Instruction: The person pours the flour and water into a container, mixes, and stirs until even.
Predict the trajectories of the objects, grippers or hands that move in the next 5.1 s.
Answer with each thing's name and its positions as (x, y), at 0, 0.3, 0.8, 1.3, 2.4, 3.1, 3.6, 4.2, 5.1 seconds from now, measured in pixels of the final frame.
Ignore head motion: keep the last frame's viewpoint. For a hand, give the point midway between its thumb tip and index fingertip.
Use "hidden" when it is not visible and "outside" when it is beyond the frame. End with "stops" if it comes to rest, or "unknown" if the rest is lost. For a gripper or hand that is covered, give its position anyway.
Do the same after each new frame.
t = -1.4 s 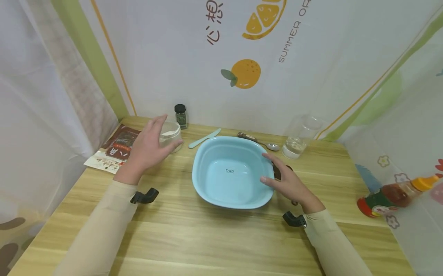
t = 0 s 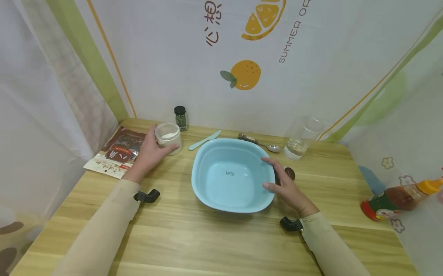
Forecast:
clear plastic jar of flour: (168, 138) (169, 138) (169, 138) (171, 136) (196, 131) (209, 137) (215, 142) (219, 146) (222, 148)
left hand: (166, 134) (167, 134) (167, 135) (170, 135) (194, 133) (205, 139) (211, 141) (217, 144) (219, 144)

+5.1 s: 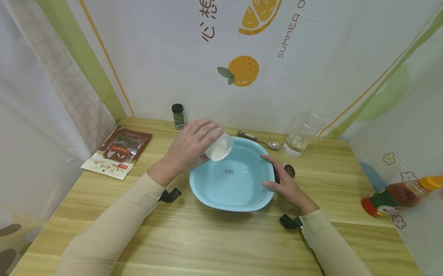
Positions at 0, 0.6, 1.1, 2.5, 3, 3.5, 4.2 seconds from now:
clear plastic jar of flour: (219, 146) (220, 147) (220, 148) (221, 148) (218, 146) (211, 140) (203, 135)
left hand: (217, 143) (219, 144) (220, 144) (221, 145) (216, 143) (209, 138) (199, 135)

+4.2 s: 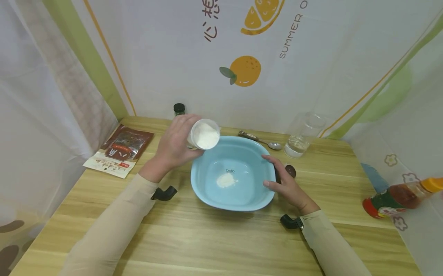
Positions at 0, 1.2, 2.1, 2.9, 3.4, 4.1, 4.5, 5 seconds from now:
clear plastic jar of flour: (204, 135) (172, 129) (169, 137) stops
left hand: (201, 135) (174, 128) (169, 134) (170, 135) (170, 136) (166, 132) (165, 130) (167, 127)

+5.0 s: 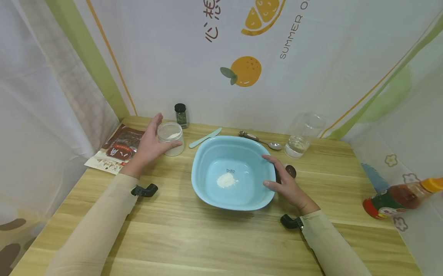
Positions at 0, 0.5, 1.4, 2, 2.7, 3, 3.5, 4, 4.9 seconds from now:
left hand: (168, 127) (172, 121) (200, 144) (201, 156) (203, 158) unknown
right hand: (264, 169) (264, 169) (264, 169) (264, 169) (269, 165) (282, 156) (314, 143) (311, 132) (304, 132)

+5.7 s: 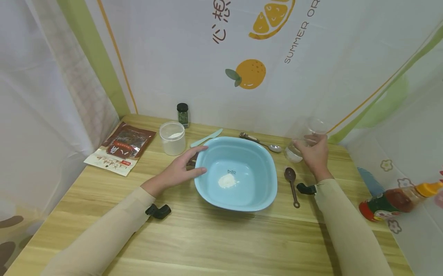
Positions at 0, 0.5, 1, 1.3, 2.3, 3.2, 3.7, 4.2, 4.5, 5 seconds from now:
clear drinking glass: (307, 139) (310, 136) (296, 140) (292, 143) (283, 148) (281, 150) stops
right hand: (305, 137) (306, 134) (295, 144) (292, 146) (289, 149) (287, 148) stops

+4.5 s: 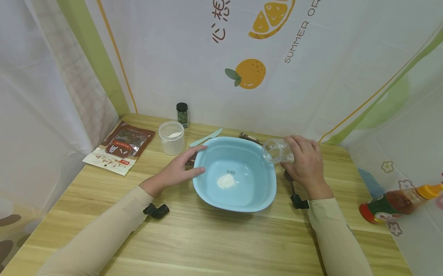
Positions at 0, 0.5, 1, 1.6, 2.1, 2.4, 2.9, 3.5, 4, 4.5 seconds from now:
clear drinking glass: (278, 151) (279, 151) (279, 151) (279, 151) (279, 151) (279, 151) (279, 152) (279, 151) (281, 149) (293, 144)
right hand: (284, 149) (284, 149) (285, 148) (285, 148) (284, 147) (284, 147) (284, 147) (284, 147) (287, 148) (293, 146)

